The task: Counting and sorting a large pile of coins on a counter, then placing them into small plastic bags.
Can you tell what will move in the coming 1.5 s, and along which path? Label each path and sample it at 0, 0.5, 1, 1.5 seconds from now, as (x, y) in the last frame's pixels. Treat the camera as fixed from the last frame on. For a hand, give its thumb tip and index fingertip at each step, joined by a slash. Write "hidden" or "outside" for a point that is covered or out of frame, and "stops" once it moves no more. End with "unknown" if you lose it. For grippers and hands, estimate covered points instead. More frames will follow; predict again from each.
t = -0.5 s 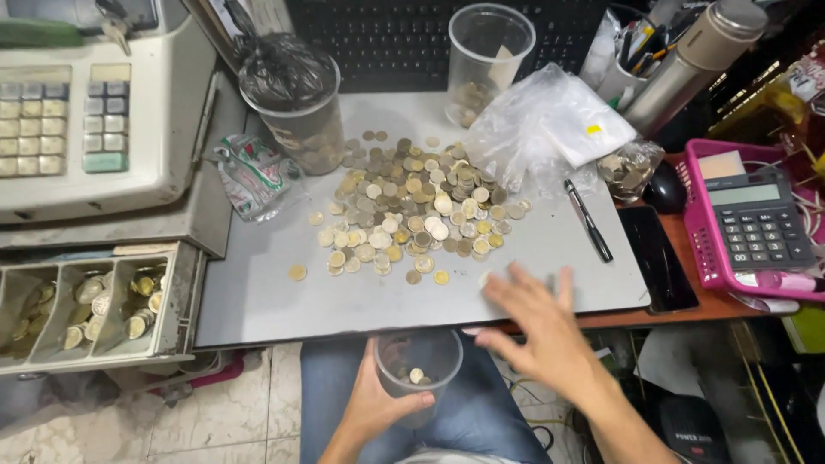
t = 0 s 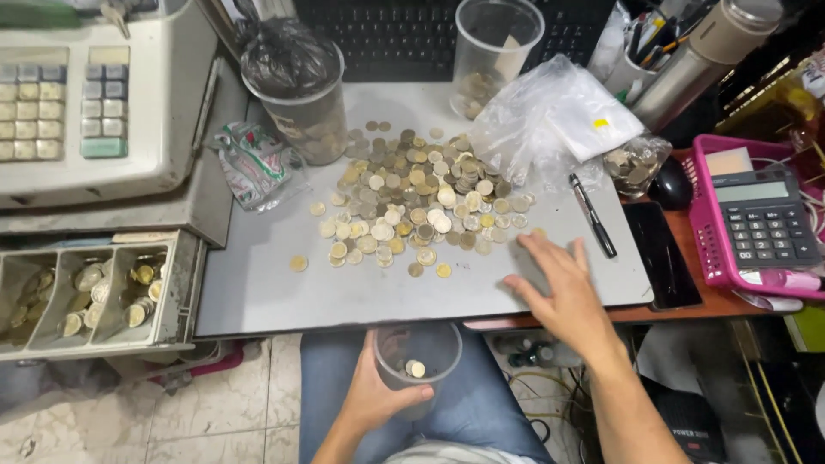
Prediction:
silver coin: hidden hidden (443, 327) (432, 349)
right hand: (506, 281)/(515, 236) (450, 396)/(431, 331) (461, 387)/(446, 321) (463, 376)/(445, 311)

